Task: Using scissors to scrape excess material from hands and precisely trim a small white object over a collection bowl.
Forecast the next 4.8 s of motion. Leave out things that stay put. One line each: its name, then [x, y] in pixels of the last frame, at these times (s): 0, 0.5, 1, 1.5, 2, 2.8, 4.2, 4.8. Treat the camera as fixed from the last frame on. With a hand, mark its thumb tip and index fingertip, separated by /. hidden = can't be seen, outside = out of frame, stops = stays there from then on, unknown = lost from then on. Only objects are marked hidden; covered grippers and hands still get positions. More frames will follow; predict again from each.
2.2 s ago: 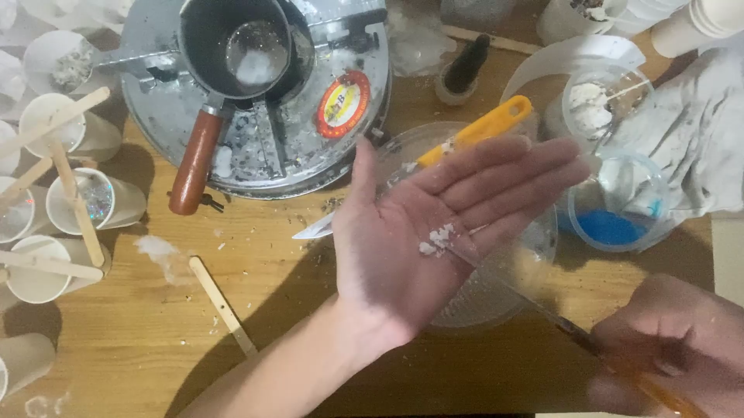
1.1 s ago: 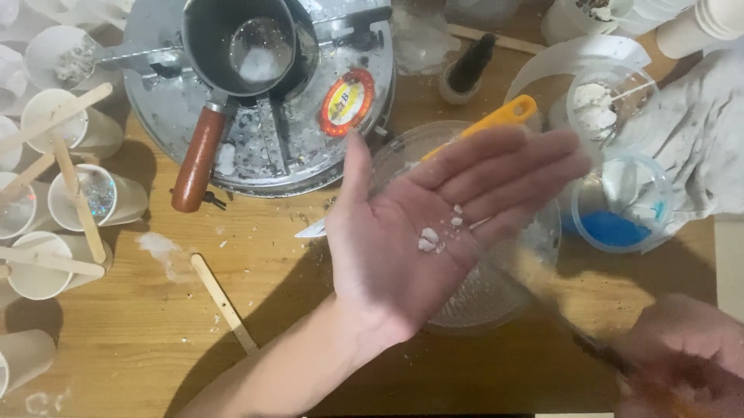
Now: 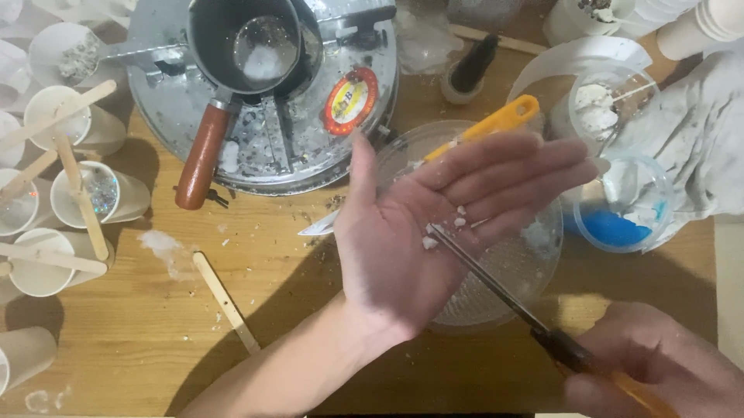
left hand: [345, 121]/[535, 147] [336, 121]/[534, 146] [337, 119]/[533, 142] [344, 122]/[535, 147] [332, 125]/[522, 137] [330, 125]/[523, 134] [335, 124]/[525, 140] [335, 122]/[518, 135]
right hand: [545, 387]/[631, 395] [547, 391]/[633, 399] [577, 382]/[586, 383] [551, 384]/[628, 397] [564, 396]/[630, 395] [574, 384]/[599, 395] [565, 389]/[625, 380] [546, 382]/[623, 388]

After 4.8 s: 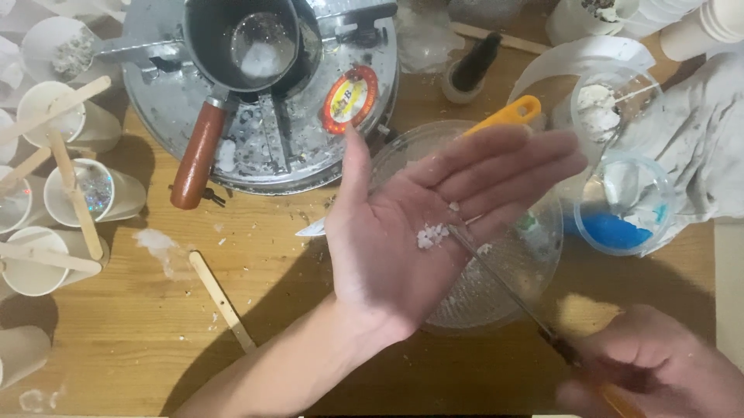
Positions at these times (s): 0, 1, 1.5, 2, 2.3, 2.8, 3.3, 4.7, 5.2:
orange-handled scissors: [550, 333] [578, 314] [587, 316] [596, 312] [607, 311] [582, 324] [594, 330] [523, 355] [528, 353]
bunch of small white wax crumbs: [432, 236] [448, 249] [450, 250] [448, 249] [444, 245] [448, 247] [441, 240] [449, 240] [453, 245]
left hand: [336, 122]/[523, 138] [366, 115]/[561, 143] [372, 116]/[570, 154] [368, 116]/[567, 149] [362, 115]/[551, 133] [365, 120]/[561, 146] [336, 116]/[541, 128] [325, 131]/[542, 137] [327, 139]/[557, 152]
right hand: [546, 386]/[623, 392] [613, 329]/[574, 378] [589, 392]/[592, 341] [610, 371]/[594, 330] [604, 364]/[631, 373] [581, 383]/[575, 362] [593, 387]/[616, 384] [532, 406]/outside [571, 402]/outside

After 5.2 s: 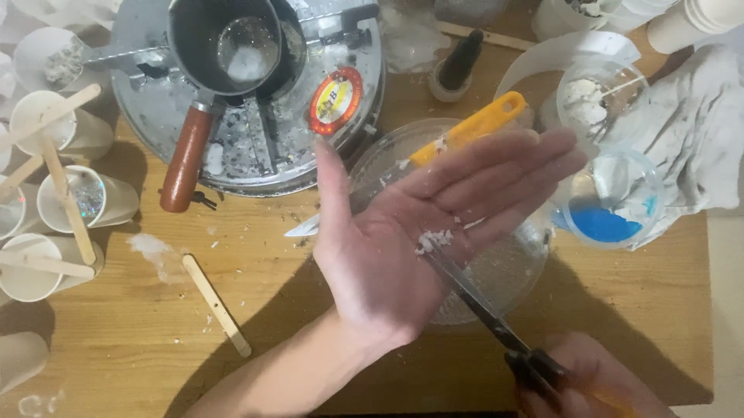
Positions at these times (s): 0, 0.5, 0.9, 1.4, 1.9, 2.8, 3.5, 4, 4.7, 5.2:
orange-handled scissors: [518, 348] [501, 349] [496, 345] [508, 363] [488, 343] [494, 340] [497, 340] [547, 337] [547, 327] hidden
bunch of small white wax crumbs: [434, 240] [426, 236] [414, 230] [414, 236] [417, 238] [413, 236] [414, 237] [415, 241] [424, 247] [417, 231]
left hand: [308, 138]/[534, 146] [337, 132]/[517, 153] [399, 150]/[482, 165] [392, 151]/[494, 160] [385, 155]/[495, 164] [383, 154]/[494, 168] [387, 162]/[493, 166] [394, 164]/[504, 178] [420, 168]/[527, 201] [398, 153]/[495, 153]
right hand: [559, 396]/outside [520, 392]/[528, 400] [510, 382]/[526, 398] [496, 412]/[562, 399] [483, 394]/[543, 411] [489, 398]/[561, 409] [504, 392]/[553, 399] [545, 414]/[601, 411] [557, 393]/[566, 366] unknown

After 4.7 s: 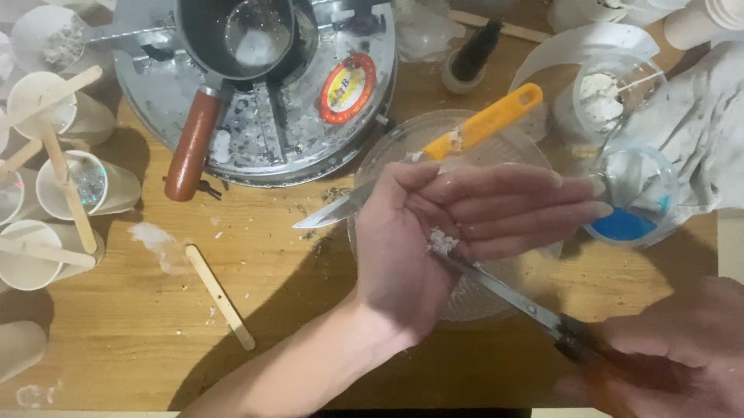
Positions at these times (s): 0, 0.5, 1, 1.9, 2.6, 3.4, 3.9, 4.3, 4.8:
orange-handled scissors: [556, 325] hidden hidden [538, 337] [538, 333] [536, 335] [543, 356] [469, 346] [495, 305]
bunch of small white wax crumbs: [442, 242] [433, 224] [465, 228] [459, 229] [456, 228] [453, 225] [461, 231] hidden hidden
left hand: [438, 160]/[553, 195] [414, 144]/[518, 144] [336, 104]/[521, 80] [315, 108]/[497, 71] [306, 107]/[495, 65] [301, 105]/[491, 65] [308, 101]/[548, 68] [334, 115]/[571, 19] [320, 84]/outside

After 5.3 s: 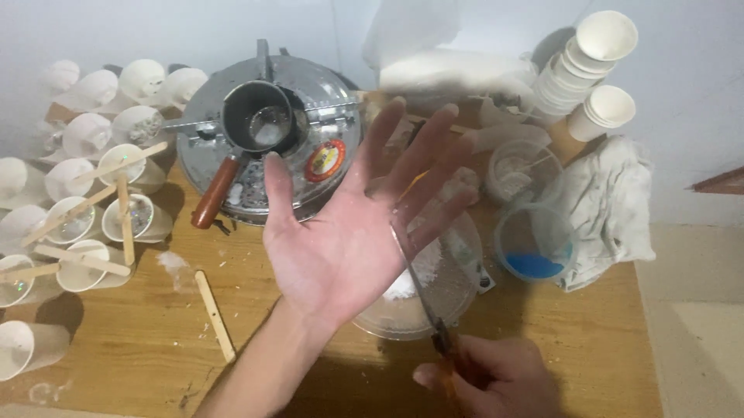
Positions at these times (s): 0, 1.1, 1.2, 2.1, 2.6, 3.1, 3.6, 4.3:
orange-handled scissors: [438, 327] [476, 338] [491, 339] [539, 267] [600, 311] [550, 248] [553, 267] [549, 291]
left hand: [266, 151]/[399, 106] [430, 255]/[452, 250] [414, 235]/[437, 227] [402, 247]/[403, 243] [393, 242]/[406, 227] [217, 148]/[349, 127] [259, 164]/[336, 154] [354, 247]/[369, 248]
right hand: [421, 372]/[479, 386] [508, 397]/[554, 400] [505, 394]/[566, 406] [565, 313]/[587, 289] [622, 358]/[634, 347] [583, 288]/[599, 264] [586, 312]/[597, 301] [572, 339]/[588, 327]

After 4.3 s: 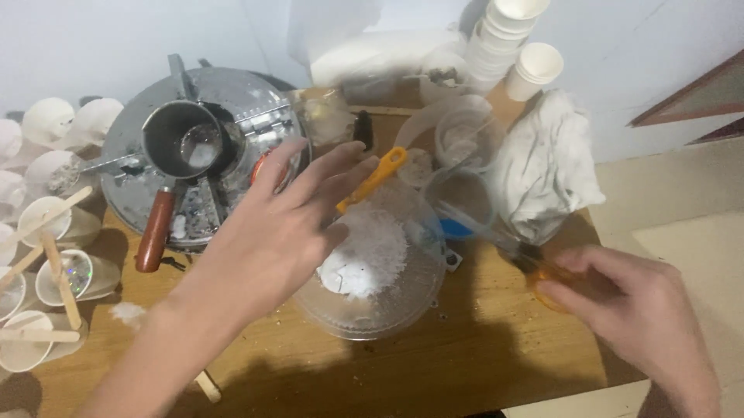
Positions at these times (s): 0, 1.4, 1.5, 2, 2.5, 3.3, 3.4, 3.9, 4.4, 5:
orange-handled scissors: [514, 250] [474, 196] stops
yellow-handled knife: [338, 209] [338, 209] [338, 209] [338, 209] [328, 212] [399, 185] [409, 181] [377, 236] [374, 240] [406, 221]
white wax lump with wick: [416, 168] [405, 218] [412, 214] [364, 216] [312, 218] [150, 197] [204, 194] [337, 235] [338, 247] [323, 272]
left hand: [314, 251]/[328, 249] [371, 253]/[345, 209] [368, 255]/[343, 211] [382, 264]/[351, 249] [288, 219]/[313, 236] [101, 199]/[182, 211] [164, 197]/[227, 208] [318, 225]/[340, 254] [362, 271]/[340, 272] [358, 258]/[344, 249]
right hand: [543, 290]/[556, 276] [382, 245]/[388, 205] [393, 231]/[399, 197] [378, 283]/[362, 261] [381, 205]/[381, 190] [410, 195]/[418, 211] [422, 202]/[431, 203] [384, 242]/[351, 199] [380, 249]/[352, 242] [386, 247]/[377, 227]

